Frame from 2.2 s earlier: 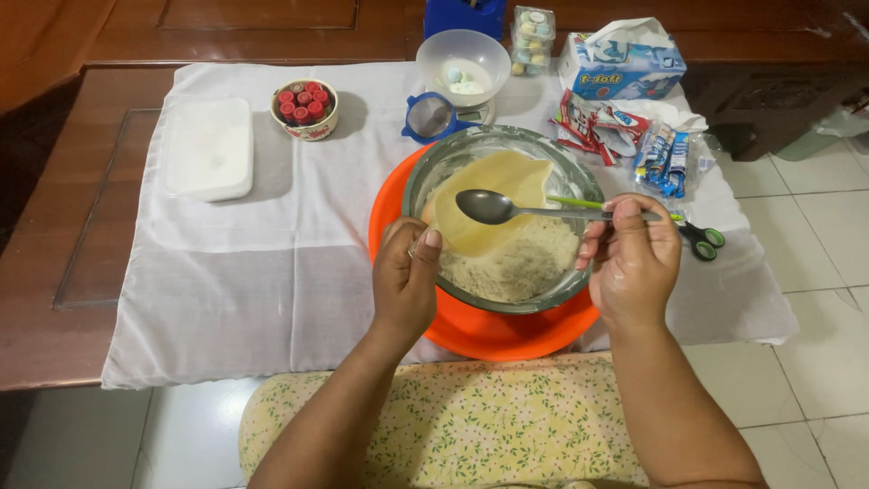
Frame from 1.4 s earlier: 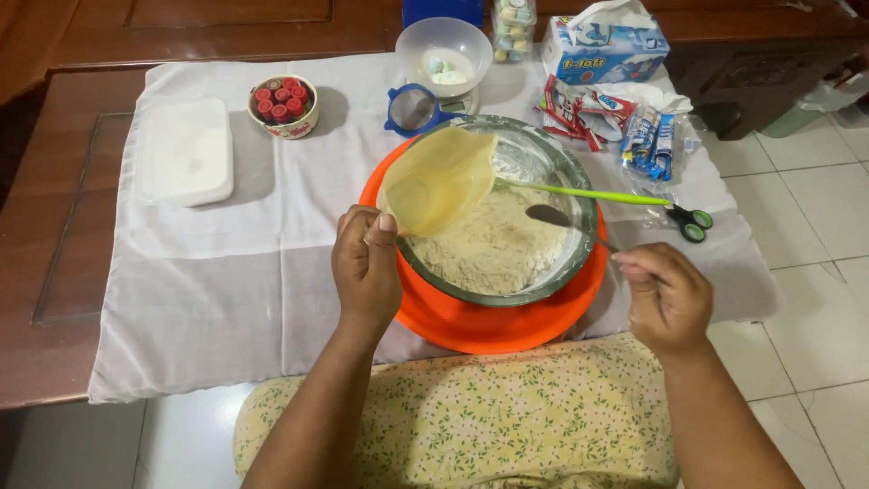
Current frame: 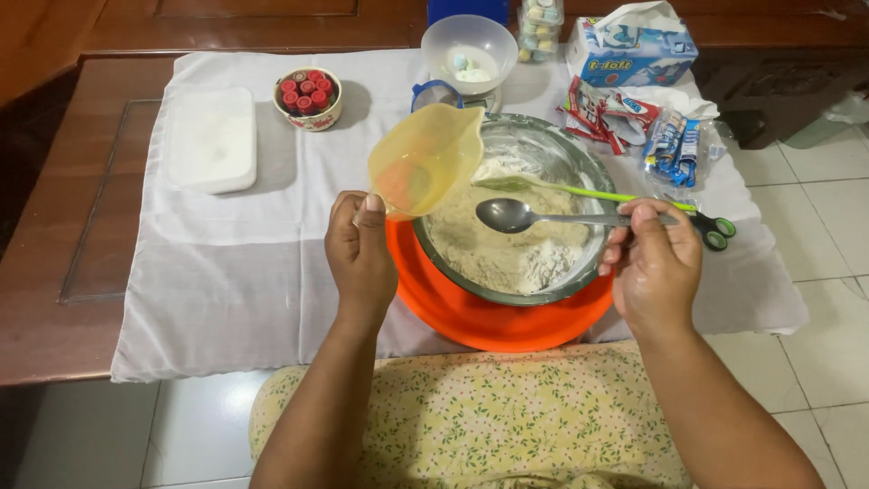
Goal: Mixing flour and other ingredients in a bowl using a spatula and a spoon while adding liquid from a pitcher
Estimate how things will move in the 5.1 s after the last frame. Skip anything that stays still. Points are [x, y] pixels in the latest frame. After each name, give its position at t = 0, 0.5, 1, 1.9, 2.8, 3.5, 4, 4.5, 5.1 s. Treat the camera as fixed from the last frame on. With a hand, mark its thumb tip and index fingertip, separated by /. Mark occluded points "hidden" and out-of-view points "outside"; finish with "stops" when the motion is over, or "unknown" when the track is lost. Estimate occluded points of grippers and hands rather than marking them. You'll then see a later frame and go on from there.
yellow plastic pitcher: [424, 160] [415, 162] [452, 176] [378, 150] [364, 154] [322, 159] [319, 170] stops
metal spoon: [557, 217] [526, 216] [484, 188] [539, 165] [401, 159] [344, 165] stops
green spatula: [584, 192] [584, 192] [584, 192] [584, 192] [584, 192] [545, 195] [577, 195] [530, 187] [573, 186]
left hand: [372, 195]/[383, 232] [363, 194]/[373, 232] [399, 207]/[400, 241] [328, 187]/[344, 224] [312, 182]/[333, 213] [292, 184]/[309, 196] [285, 185]/[266, 193] [407, 216]/[407, 206] [406, 213]/[406, 195]
right hand: [647, 202]/[632, 206] [605, 248]/[586, 243] [533, 172]/[519, 172] [615, 148]/[602, 151] [424, 142]/[420, 139] [553, 193]/[558, 172] [607, 198]/[610, 199] [558, 190]/[546, 190] [608, 199]/[605, 195]

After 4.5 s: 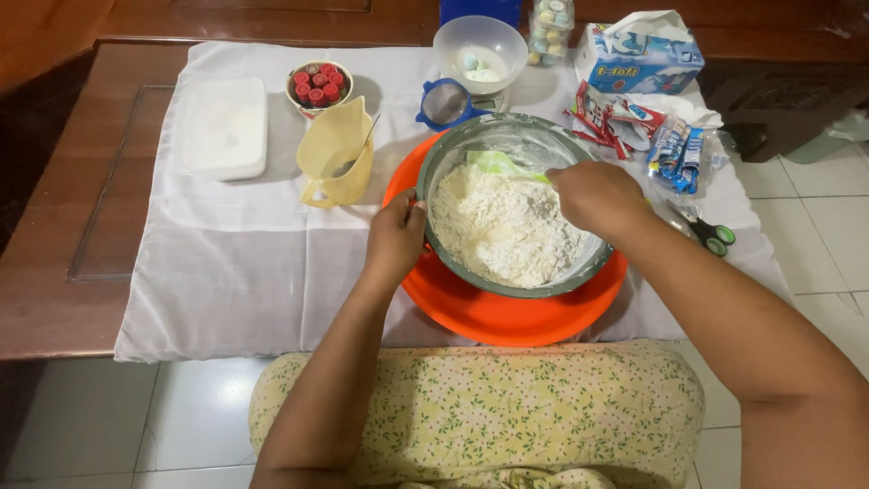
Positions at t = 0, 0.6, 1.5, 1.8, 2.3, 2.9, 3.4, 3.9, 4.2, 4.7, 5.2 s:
green spatula: [543, 178] [587, 178] [568, 237] [547, 211] [562, 203] [574, 257] [590, 205] [551, 221] [571, 157] [560, 199] [575, 236]
left hand: [419, 203]/[419, 195] [420, 200]/[418, 183] [416, 195]/[420, 194] [428, 217]/[425, 224] [427, 200]/[431, 213] [423, 198]/[425, 204] [446, 231]/[438, 240] [434, 214]/[425, 220] [434, 214]/[428, 210] [436, 224]/[437, 211] [415, 193]/[423, 208]
right hand: [570, 183]/[557, 183] [620, 193]/[616, 189] [617, 262]/[585, 242] [580, 228]/[560, 214] [595, 221]/[576, 211] [607, 276]/[588, 262] [634, 221]/[605, 212] [583, 240]/[565, 229] [587, 165]/[592, 165] [583, 215]/[579, 212] [614, 259]/[587, 232]

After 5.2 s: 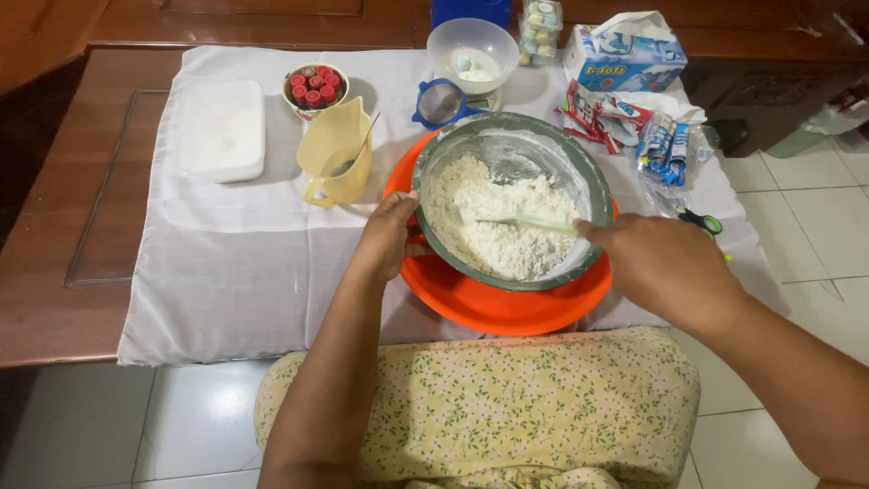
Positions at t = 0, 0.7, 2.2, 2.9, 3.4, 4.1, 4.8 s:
green spatula: [570, 228] [597, 174] [585, 158] [558, 202] [549, 216] [563, 202] [593, 191]
left hand: [413, 193]/[420, 207] [436, 214]/[425, 226] [438, 208]/[428, 211] [443, 224]/[429, 220] [430, 205]/[426, 211] [441, 206]/[432, 219] [429, 200]/[423, 208]
right hand: [609, 248]/[581, 224] [634, 189]/[623, 192] [606, 170]/[612, 179] [581, 224]/[563, 205] [578, 235]/[562, 220] [582, 221]/[584, 225] [612, 204]/[618, 222]

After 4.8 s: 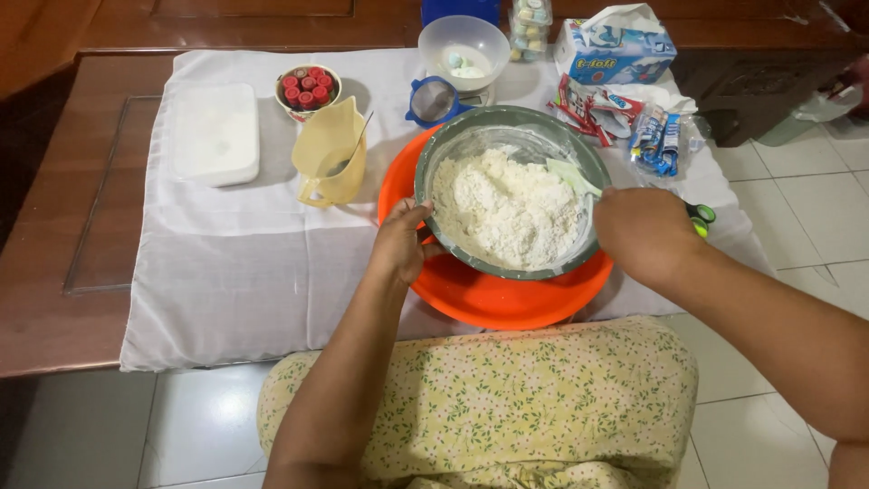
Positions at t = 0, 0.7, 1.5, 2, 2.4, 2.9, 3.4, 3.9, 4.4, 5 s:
green spatula: [592, 189] [579, 213] [586, 174] [557, 191] [566, 210] [544, 200] [586, 158] [558, 196] [572, 230] [592, 176]
left hand: [430, 201]/[423, 210] [422, 196]/[424, 204] [445, 219]/[436, 233] [436, 209]/[427, 219] [427, 199]/[426, 206] [452, 238]/[442, 243] [445, 211]/[436, 217] [444, 220]/[439, 217] [424, 198]/[429, 206] [436, 210]/[439, 223]
right hand: [611, 202]/[618, 219] [595, 233]/[583, 224] [625, 187]/[615, 195] [578, 210]/[574, 202] [615, 243]/[584, 221] [578, 219]/[559, 208] [593, 160]/[618, 175] [585, 209]/[574, 205] [615, 253]/[589, 228] [651, 196]/[608, 184]

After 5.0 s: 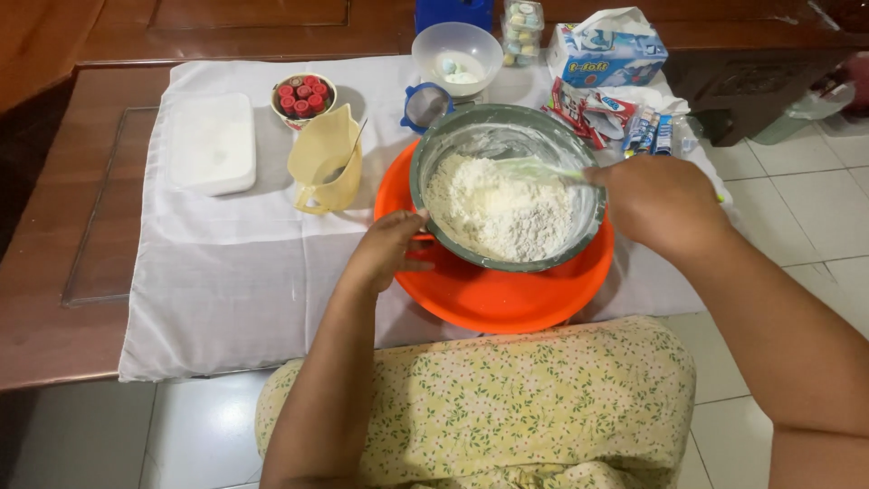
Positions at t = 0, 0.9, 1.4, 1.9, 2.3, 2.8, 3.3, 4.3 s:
green spatula: [577, 175] [557, 212] [572, 178] [569, 201] [545, 196] [547, 225] [579, 194] [667, 179]
gray-green mixing bowl of flour: [508, 187] [515, 196] [517, 197] [513, 197] [515, 197] [519, 197] [516, 197] [527, 191]
left hand: [424, 212]/[428, 225] [427, 201]/[425, 215] [437, 214]/[425, 220] [438, 216]/[425, 215] [439, 219]/[426, 216] [440, 217]/[428, 215] [437, 216]/[425, 208] [302, 181]/[295, 192]
right hand: [635, 194]/[593, 183] [601, 239]/[580, 225] [609, 185]/[601, 192] [595, 220]/[601, 239] [573, 215]/[560, 198] [590, 247]/[560, 231] [607, 196]/[590, 199] [534, 222]/[542, 185]

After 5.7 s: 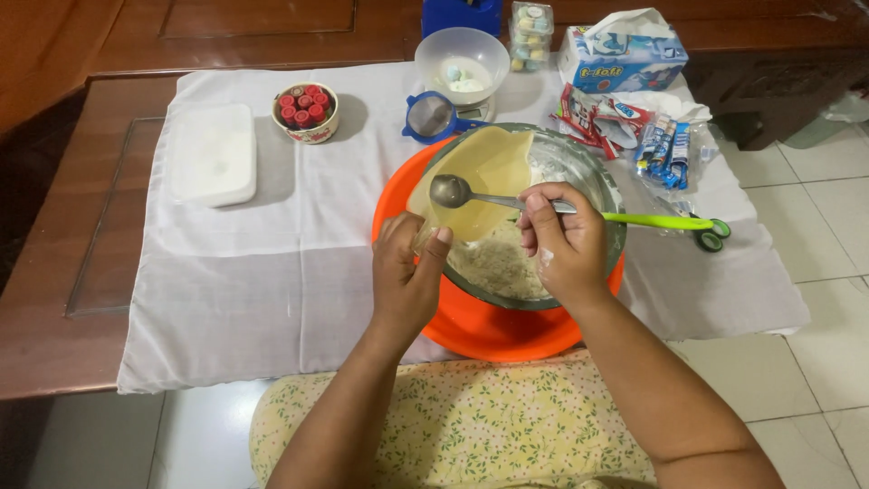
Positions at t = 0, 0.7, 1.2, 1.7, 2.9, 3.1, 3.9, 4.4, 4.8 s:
yellow plastic pitcher: [475, 181] [444, 175] [398, 161] [421, 167] [402, 162] [411, 165] [471, 187] [434, 174] [428, 172]
metal spoon: [498, 200] [528, 179] [545, 177] [502, 164] [556, 220] [548, 233] [511, 195] [610, 224] [610, 230]
left hand: [448, 222]/[431, 260] [418, 215]/[413, 250] [370, 204]/[371, 242] [390, 206]/[383, 245] [375, 202]/[372, 239] [380, 202]/[376, 244] [439, 223]/[429, 255] [405, 217]/[404, 232] [397, 218]/[399, 227]
right hand: [535, 195]/[522, 197] [605, 171]/[590, 176] [572, 183]/[560, 183] [563, 155]/[544, 154] [618, 207]/[601, 211] [586, 259]/[574, 250] [580, 175]/[562, 178] [693, 216]/[684, 215] [650, 276]/[644, 263]

